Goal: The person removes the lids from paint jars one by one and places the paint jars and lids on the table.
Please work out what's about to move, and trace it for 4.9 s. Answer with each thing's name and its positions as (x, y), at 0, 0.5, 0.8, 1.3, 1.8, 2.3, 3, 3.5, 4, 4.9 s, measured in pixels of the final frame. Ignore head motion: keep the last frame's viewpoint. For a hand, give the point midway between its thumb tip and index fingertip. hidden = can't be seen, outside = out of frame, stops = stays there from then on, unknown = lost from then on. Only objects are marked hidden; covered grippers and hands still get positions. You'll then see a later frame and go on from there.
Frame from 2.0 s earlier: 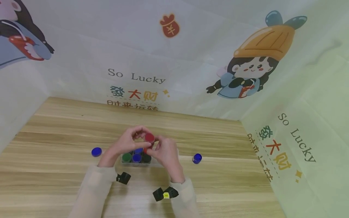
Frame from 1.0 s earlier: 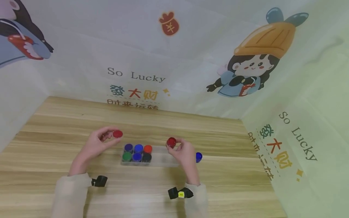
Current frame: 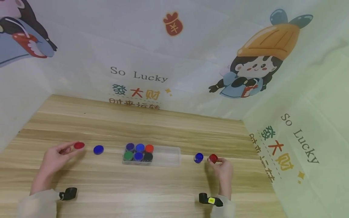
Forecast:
dark red lid: (79, 145) (79, 154) stops
dark red paint jar: (213, 159) (212, 164) stops
left hand: (83, 143) (83, 151) (83, 152) (83, 153) (102, 144) (119, 144) (125, 149) (127, 150) stops
right hand: (205, 157) (206, 162) (206, 163) (206, 162) (185, 151) (171, 148) (151, 156) (147, 157) (146, 156) (146, 154)

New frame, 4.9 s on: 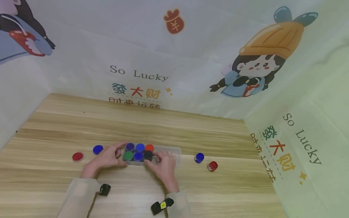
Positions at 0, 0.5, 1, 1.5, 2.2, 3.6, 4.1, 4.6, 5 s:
black lid: (148, 155) (158, 145) (167, 134) (166, 131) (161, 134) (158, 135) (158, 136) stops
black paint jar: (148, 159) (157, 150) (165, 139) (164, 136) (161, 139) (158, 140) stops
left hand: (128, 150) (128, 150) (131, 139) (149, 127) (159, 133) (157, 136) stops
right hand: (146, 154) (155, 146) (162, 137) (162, 134) (159, 137) (156, 138) stops

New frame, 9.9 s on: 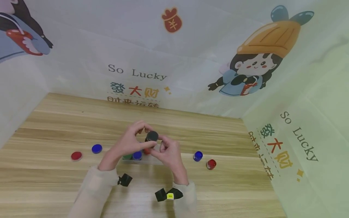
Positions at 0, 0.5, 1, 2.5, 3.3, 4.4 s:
black lid: (153, 136) (142, 130) (121, 130) (66, 160) (61, 163) (62, 164)
black paint jar: (149, 140) (159, 139) (176, 144) (192, 166) (192, 168) hidden
left hand: (152, 136) (143, 130) (124, 129) (72, 155) (67, 159) (114, 144)
right hand: (148, 141) (156, 139) (172, 143) (186, 163) (186, 165) (168, 151)

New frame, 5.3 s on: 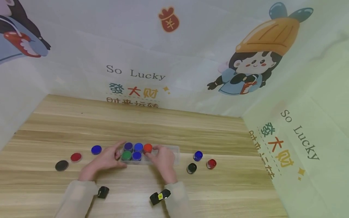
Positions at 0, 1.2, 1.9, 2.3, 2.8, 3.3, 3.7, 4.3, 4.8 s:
orange lid: (148, 147) (150, 147) (158, 138) (161, 134) (159, 132) (157, 132) (156, 132) stops
orange paint jar: (147, 152) (149, 152) (157, 144) (161, 140) (158, 138) (157, 138) stops
left hand: (126, 149) (126, 149) (126, 148) (132, 138) (148, 128) (155, 131) (155, 132) (156, 132) (154, 135)
right hand: (148, 147) (147, 147) (155, 140) (158, 136) (156, 135) (154, 135) (154, 135) stops

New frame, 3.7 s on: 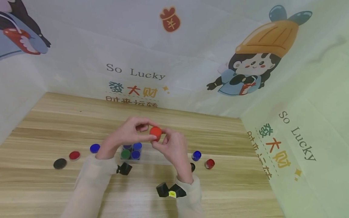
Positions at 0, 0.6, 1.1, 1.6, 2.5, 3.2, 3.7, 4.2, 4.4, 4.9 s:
orange lid: (155, 131) (156, 132) (155, 134) (153, 135) (152, 136) (152, 136) (151, 136) (150, 137) stops
orange paint jar: (156, 137) (156, 138) (155, 139) (154, 141) (152, 141) stops
left hand: (154, 132) (155, 131) (153, 134) (152, 135) (150, 137) (150, 135) (150, 135) (150, 136) (149, 139) (150, 139)
right hand: (153, 134) (153, 135) (152, 136) (151, 138) (150, 138) (149, 139) (149, 139) stops

